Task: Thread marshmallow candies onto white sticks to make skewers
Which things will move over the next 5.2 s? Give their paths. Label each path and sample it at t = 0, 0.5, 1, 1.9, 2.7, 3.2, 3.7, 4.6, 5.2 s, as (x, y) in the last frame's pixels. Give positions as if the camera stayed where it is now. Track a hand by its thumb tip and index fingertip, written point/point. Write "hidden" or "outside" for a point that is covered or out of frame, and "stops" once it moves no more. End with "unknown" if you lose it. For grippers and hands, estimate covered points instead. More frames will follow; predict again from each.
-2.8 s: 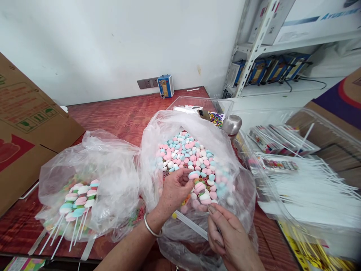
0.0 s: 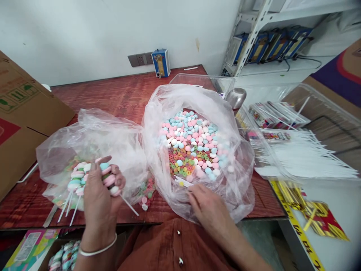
marshmallow skewer with blue top: (110, 180) (93, 178) (78, 176) stops
white skewer stick: hidden (192, 183) (197, 185) (208, 173) (206, 173) (207, 152) (203, 158) (211, 154) (209, 156)
left hand: (95, 163)/(106, 159) (82, 166)/(76, 163) (197, 178)/(198, 184) (174, 138)/(173, 136) (178, 135)/(175, 133) (179, 132)/(179, 129) (178, 135)/(179, 136) (199, 149)/(197, 149) (198, 152)/(194, 149)
right hand: (188, 194)/(187, 198) (205, 188)/(203, 192) (209, 195)/(199, 187) (213, 178)/(208, 180) (212, 176)/(208, 183) (209, 156)/(203, 162) (205, 160)/(203, 169) (203, 155)/(201, 158) (205, 158)/(202, 158)

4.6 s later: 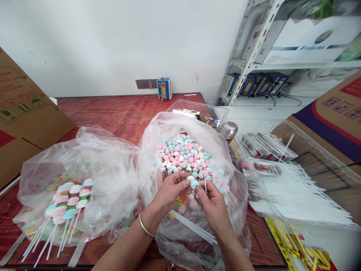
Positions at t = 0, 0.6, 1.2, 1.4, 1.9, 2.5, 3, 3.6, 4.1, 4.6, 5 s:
white skewer stick: (205, 185) (203, 187) (192, 193) (194, 193) (197, 199) (199, 188) (195, 185) (200, 192) (198, 196) hidden hidden
blue and white marshmallow: (193, 182) (187, 179) (188, 179) (189, 181) (193, 193) (197, 182) (193, 180) (197, 188) (195, 191) (202, 192) (198, 189)
left hand: (193, 180)/(192, 178) (192, 182)/(189, 177) (191, 185)/(188, 177) (192, 187)/(190, 179) (190, 197)/(194, 191) (183, 184)/(186, 174) (186, 170)/(187, 171) (191, 178)/(191, 176) (190, 181)/(191, 179) (183, 172)/(185, 173) (187, 181)/(192, 182)
right hand: (197, 186)/(194, 188) (198, 189)/(195, 188) (196, 199)/(192, 208) (195, 197)/(194, 209) (195, 199)/(193, 207) (199, 188)/(198, 197) (197, 184)/(197, 193) (202, 193)/(202, 205) (198, 196)/(197, 206) (206, 197)/(206, 208) (202, 191)/(202, 201)

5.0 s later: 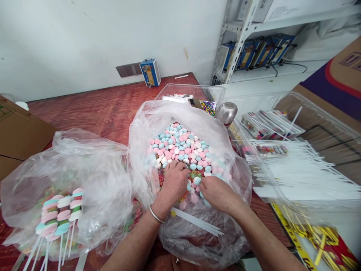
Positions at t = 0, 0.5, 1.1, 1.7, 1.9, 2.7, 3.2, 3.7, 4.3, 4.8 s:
white skewer stick: hidden hidden (206, 199) (213, 195) (216, 194) (216, 193) (214, 194) (215, 194) (214, 193) (210, 190)
blue and white marshmallow: (197, 181) (196, 179) (202, 191) (211, 188) (214, 187) (215, 187) (212, 187) (211, 188) (211, 186) (207, 184)
green gummy ring: hidden hidden (199, 185) (208, 183) (212, 182) (213, 181) (211, 181) (207, 183) (207, 181) (204, 178)
left hand: (186, 175)/(191, 175) (187, 173)/(193, 172) (197, 176)/(206, 179) (196, 169)/(202, 173) (194, 163)/(191, 166) (190, 167)/(190, 161) (194, 163)/(194, 161) (203, 171)/(199, 165) (204, 178)/(206, 171) (197, 176)/(204, 168)
right hand: (202, 184)/(203, 193) (200, 184)/(199, 190) (208, 206)/(202, 210) (211, 192)/(206, 199) (217, 193)/(211, 199) (217, 192)/(212, 199) (214, 192)/(208, 198) (213, 194)/(208, 202) (213, 191)/(208, 196) (207, 189)/(205, 199)

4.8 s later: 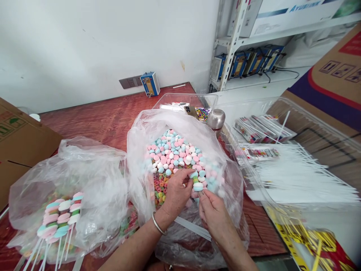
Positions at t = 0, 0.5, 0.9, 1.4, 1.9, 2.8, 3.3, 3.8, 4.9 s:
white skewer stick: (201, 193) (199, 196) (200, 199) (200, 204) (202, 205) (199, 203) (204, 198) (190, 207) (198, 205)
blue and white marshmallow: (198, 187) (195, 189) (195, 191) (196, 194) (199, 196) (197, 197) (201, 191) (186, 201) (194, 199)
green gummy ring: (196, 181) (193, 184) (192, 185) (194, 187) (196, 189) (195, 193) (198, 186) (182, 197) (190, 194)
pink and blue marshmallow: (193, 175) (189, 175) (188, 175) (187, 175) (191, 178) (194, 187) (195, 179) (179, 190) (186, 187)
red gummy ring: hidden hidden hidden hidden hidden hidden hidden (171, 184) (181, 180)
left hand: (190, 179)/(196, 171) (185, 167)/(193, 165) (187, 171)/(192, 165) (190, 175)/(190, 165) (192, 179)/(197, 171) (191, 178)/(199, 185) (165, 178)/(169, 179) (170, 183)/(170, 182) (180, 179)/(180, 180)
right hand: (198, 191)/(197, 202) (199, 196)/(197, 205) (198, 204)/(193, 206) (198, 207)/(193, 213) (201, 209)/(195, 215) (199, 206)/(194, 206) (201, 199)/(202, 211) (189, 209)/(191, 220) (195, 206)/(198, 218)

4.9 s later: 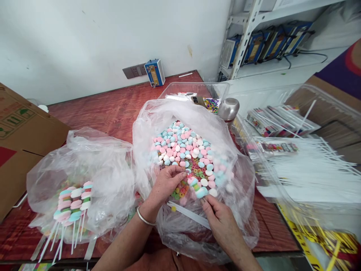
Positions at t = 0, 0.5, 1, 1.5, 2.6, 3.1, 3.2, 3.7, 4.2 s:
white skewer stick: (205, 199) (204, 203) (204, 196) (205, 198) (225, 191) (226, 191) (226, 191) (216, 193) (215, 201)
blue and white marshmallow: (201, 193) (201, 197) (200, 189) (201, 191) (223, 184) (224, 184) (225, 184) (214, 186) (211, 194)
green gummy ring: (197, 187) (197, 192) (196, 185) (198, 187) (221, 179) (223, 178) (224, 178) (211, 179) (207, 187)
pink and blue marshmallow: (193, 181) (193, 185) (193, 177) (197, 182) (220, 173) (222, 171) (223, 171) (208, 173) (202, 181)
red gummy ring: (188, 174) (189, 179) hidden hidden (218, 167) (221, 165) (222, 165) (206, 168) (199, 175)
pink and white marshmallow: hidden hidden hidden hidden hidden hidden (204, 153) (199, 167) (194, 164)
left hand: (187, 173)/(186, 174) (189, 177)/(186, 177) (189, 168)/(194, 170) (194, 174)/(199, 177) (199, 148)/(198, 147) (204, 156)/(202, 153) (203, 157)/(202, 154) (204, 170)/(201, 163) (199, 171)/(196, 161)
right hand: (202, 200)/(205, 212) (205, 205)/(206, 218) (207, 202)/(200, 192) (206, 199)/(200, 204) (224, 190)/(219, 196) (225, 189)/(217, 193) (226, 189)/(220, 196) (214, 193)/(206, 193) (214, 202)/(208, 213)

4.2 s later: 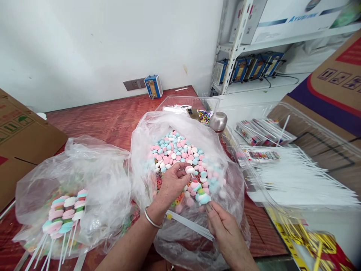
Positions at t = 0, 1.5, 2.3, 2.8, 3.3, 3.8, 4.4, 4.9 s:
white skewer stick: (208, 205) (198, 202) (198, 197) (196, 205) (199, 203) (187, 211) (149, 233) (105, 238)
blue and white marshmallow: (205, 199) (196, 195) (194, 188) (191, 194) (195, 194) (182, 200) (141, 222) (104, 222)
green gummy ring: (201, 192) (194, 189) (192, 183) (190, 188) (193, 189) (171, 199) (141, 213) (105, 214)
pink and blue marshmallow: (196, 186) (192, 183) (188, 178) (187, 182) (190, 183) (175, 187) (141, 203) (107, 206)
red gummy ring: (194, 181) (191, 178) (187, 172) (185, 176) (189, 177) (174, 181) hidden hidden
pink and white marshmallow: (190, 170) (189, 171) (185, 166) (184, 170) (187, 171) (173, 174) (141, 185) (108, 191)
left hand: (193, 176)/(191, 167) (188, 169)/(189, 160) (182, 160)/(188, 158) (181, 162)/(189, 169) (178, 166)/(192, 166) (167, 163)/(178, 167) (124, 184)/(141, 178) (83, 196)/(82, 187)
right hand: (207, 206)/(203, 217) (197, 205)/(193, 210) (196, 201)/(193, 201) (197, 209)/(190, 207) (198, 202)/(194, 212) (188, 212)/(183, 212) (169, 229)/(168, 223) (189, 225)/(189, 227)

